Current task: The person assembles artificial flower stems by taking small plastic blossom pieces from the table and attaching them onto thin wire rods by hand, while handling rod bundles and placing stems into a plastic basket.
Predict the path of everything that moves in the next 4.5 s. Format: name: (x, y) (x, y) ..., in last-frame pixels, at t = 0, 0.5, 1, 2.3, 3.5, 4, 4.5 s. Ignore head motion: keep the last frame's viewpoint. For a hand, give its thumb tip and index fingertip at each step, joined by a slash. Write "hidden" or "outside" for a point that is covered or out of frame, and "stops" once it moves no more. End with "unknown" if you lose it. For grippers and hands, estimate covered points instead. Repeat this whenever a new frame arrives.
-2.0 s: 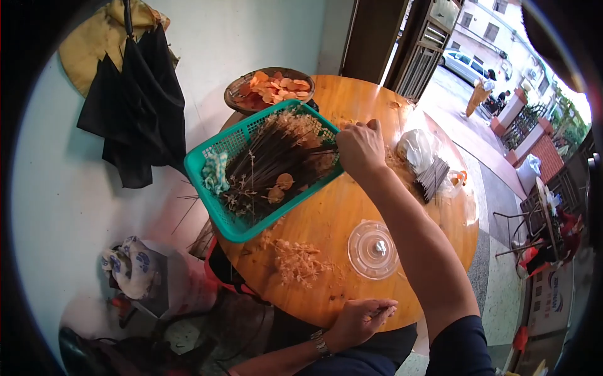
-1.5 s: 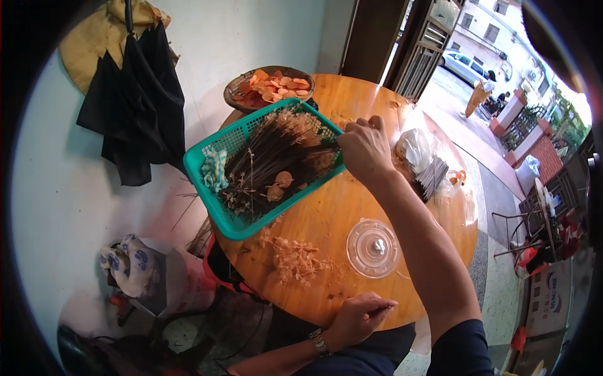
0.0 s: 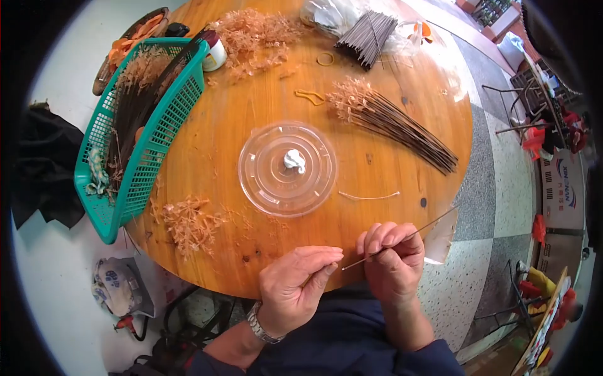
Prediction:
thin brown wire rod: (403, 239) (411, 237) (412, 236) (429, 247) (402, 240) (408, 115) hidden
left hand: (333, 260)/(333, 257) (335, 260)/(334, 256) (334, 261)/(334, 255) (336, 265)/(338, 261) (332, 270)/(335, 259) (337, 275)/(333, 255) (338, 279)/(340, 266)
right hand: (380, 253)/(387, 243) (373, 251)/(381, 243) (373, 249)/(380, 244) (353, 257)/(359, 253) (409, 240)/(395, 233) (415, 116)/(417, 113) (172, 63)/(175, 61)

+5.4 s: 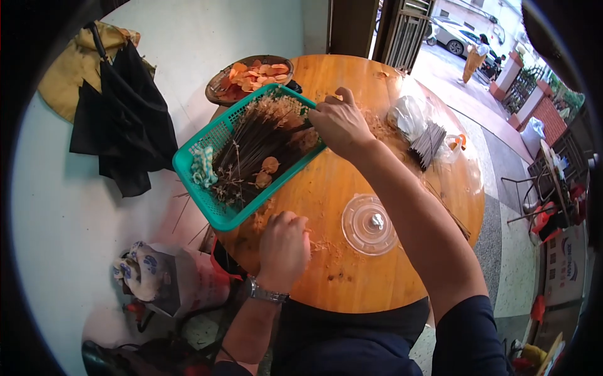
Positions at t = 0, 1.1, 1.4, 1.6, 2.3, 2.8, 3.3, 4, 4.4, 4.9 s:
thin brown wire rod: (301, 119) (437, 237) (441, 250) (441, 248) (442, 266) (443, 265) (445, 268) (448, 273) stops
left hand: (306, 233)/(307, 222) (381, 277)/(380, 273) (390, 278)/(389, 275) (389, 276)/(389, 273) (392, 276)/(392, 272) (392, 277)/(394, 271) (391, 277)/(392, 272) (391, 281)/(393, 276) stops
right hand: (321, 122)/(324, 127) (436, 241)/(438, 233) (436, 255)/(437, 250) (431, 256)/(434, 249) (417, 272)/(420, 268) (412, 273)/(416, 269) (410, 272)/(414, 268) (406, 275)/(408, 272) (407, 275)/(409, 272) (400, 276)/(404, 272)

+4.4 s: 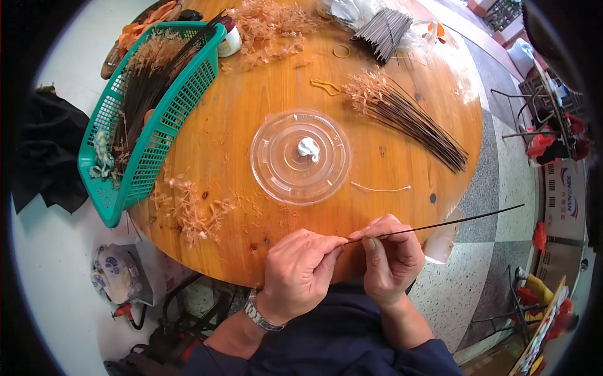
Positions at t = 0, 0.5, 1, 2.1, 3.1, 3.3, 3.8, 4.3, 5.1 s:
thin brown wire rod: (434, 226) (435, 233) (406, 211) (383, 70) hidden hidden hidden hidden hidden
thin brown wire rod: hidden hidden hidden hidden (169, 49) (167, 49) (208, 23) (495, 141) (448, 180)
left hand: (337, 247)/(340, 242) (335, 247)/(338, 242) (340, 249)/(339, 249) (340, 260)/(341, 247) (330, 271)/(326, 262) (331, 271)/(327, 262) (331, 271)/(328, 260) (215, 239)/(198, 231) (204, 218)/(195, 207)
right hand: (365, 236)/(366, 233) (354, 239)/(356, 235) (402, 232)/(427, 221) (365, 62)/(368, 61) (192, 41)/(196, 44) (188, 42)/(193, 46) (228, 9)/outside (427, 200)/(429, 204) (381, 217)/(386, 213)

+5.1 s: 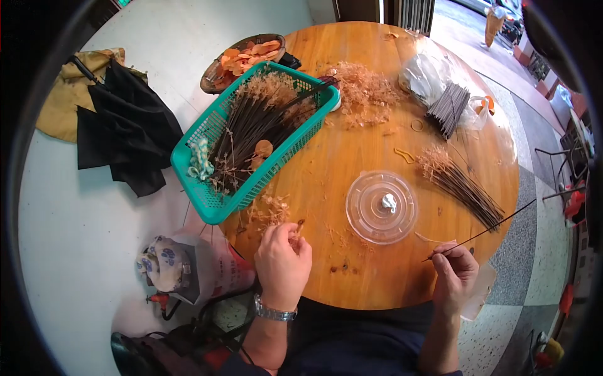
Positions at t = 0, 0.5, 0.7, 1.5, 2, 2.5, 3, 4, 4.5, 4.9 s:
thin brown wire rod: (481, 233) (477, 235) (475, 235) (483, 245) (474, 273) (466, 282) (462, 276) (456, 265) (448, 263) (454, 256)
small peach plastic blossom sprig: (296, 231) (286, 230) (278, 233) (355, 272) (400, 276) (399, 277) (397, 277) (395, 275) (392, 274) (388, 275)
left hand: (300, 239)/(294, 228) (284, 230)/(284, 227) (277, 231)/(279, 227) (346, 266)/(357, 263) (398, 272)/(403, 270) (399, 273)/(398, 271) (397, 275)/(400, 271) (395, 271)/(399, 271) (396, 272)/(398, 270) (397, 274)/(393, 269)
right hand: (434, 256)/(438, 254) (432, 257)/(434, 255) (430, 257)/(432, 255) (433, 267)/(440, 264) (423, 275)/(431, 270) (418, 277)/(425, 272) (414, 276)/(422, 271) (414, 273)/(420, 269) (445, 270)/(440, 263) (454, 261)/(449, 257)

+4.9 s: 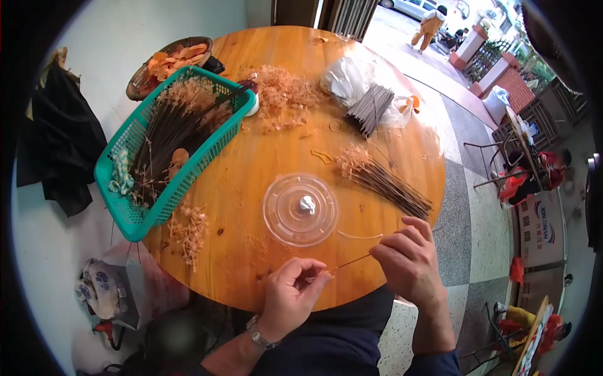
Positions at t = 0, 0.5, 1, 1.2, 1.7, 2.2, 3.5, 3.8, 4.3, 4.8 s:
thin brown wire rod: (382, 250) (419, 188) (388, 166) hidden hidden hidden hidden hidden hidden hidden
thin brown wire rod: hidden hidden hidden hidden (213, 98) (217, 105) (402, 240) (396, 247) (392, 254) (392, 256)
left hand: (325, 274)/(320, 270) (323, 276)/(314, 273) (324, 281)/(320, 257) (318, 277)/(321, 262) (316, 275)/(318, 269) (314, 279)/(317, 273) (323, 275)/(323, 272) stops
right hand: (383, 255)/(376, 252) (423, 191)/(423, 189) (390, 183)/(390, 179) (353, 180)/(352, 175) (221, 85)/(221, 85) (229, 94)/(233, 93) (373, 260)/(376, 252) (364, 264)/(368, 258) (351, 269)/(361, 261) (349, 268)/(359, 261)

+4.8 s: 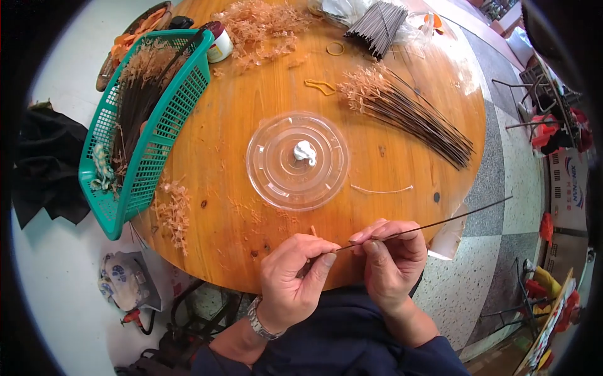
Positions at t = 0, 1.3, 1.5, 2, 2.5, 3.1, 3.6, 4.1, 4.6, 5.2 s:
thin brown wire rod: (426, 227) (421, 217) (419, 209) (429, 102) hidden hidden hidden hidden hidden hidden
thin brown wire rod: hidden hidden hidden hidden hidden (167, 69) (169, 72) (169, 69) outside (426, 215)
left hand: (332, 252)/(331, 248) (334, 258)/(335, 257) (327, 259)/(329, 243) (302, 255)/(323, 228) (316, 256)/(327, 238) (320, 266)/(329, 255) (322, 268)/(330, 256) (314, 266)/(329, 249) (318, 260)/(322, 238) (328, 257)/(329, 252)
right hand: (364, 243)/(379, 233) (418, 245)/(411, 232) (432, 214)/(422, 210) (437, 105)/(439, 104) (151, 48)/(158, 43) (184, 52)/(186, 50) (188, 49)/(192, 49) (186, 44)/(188, 46) unknown

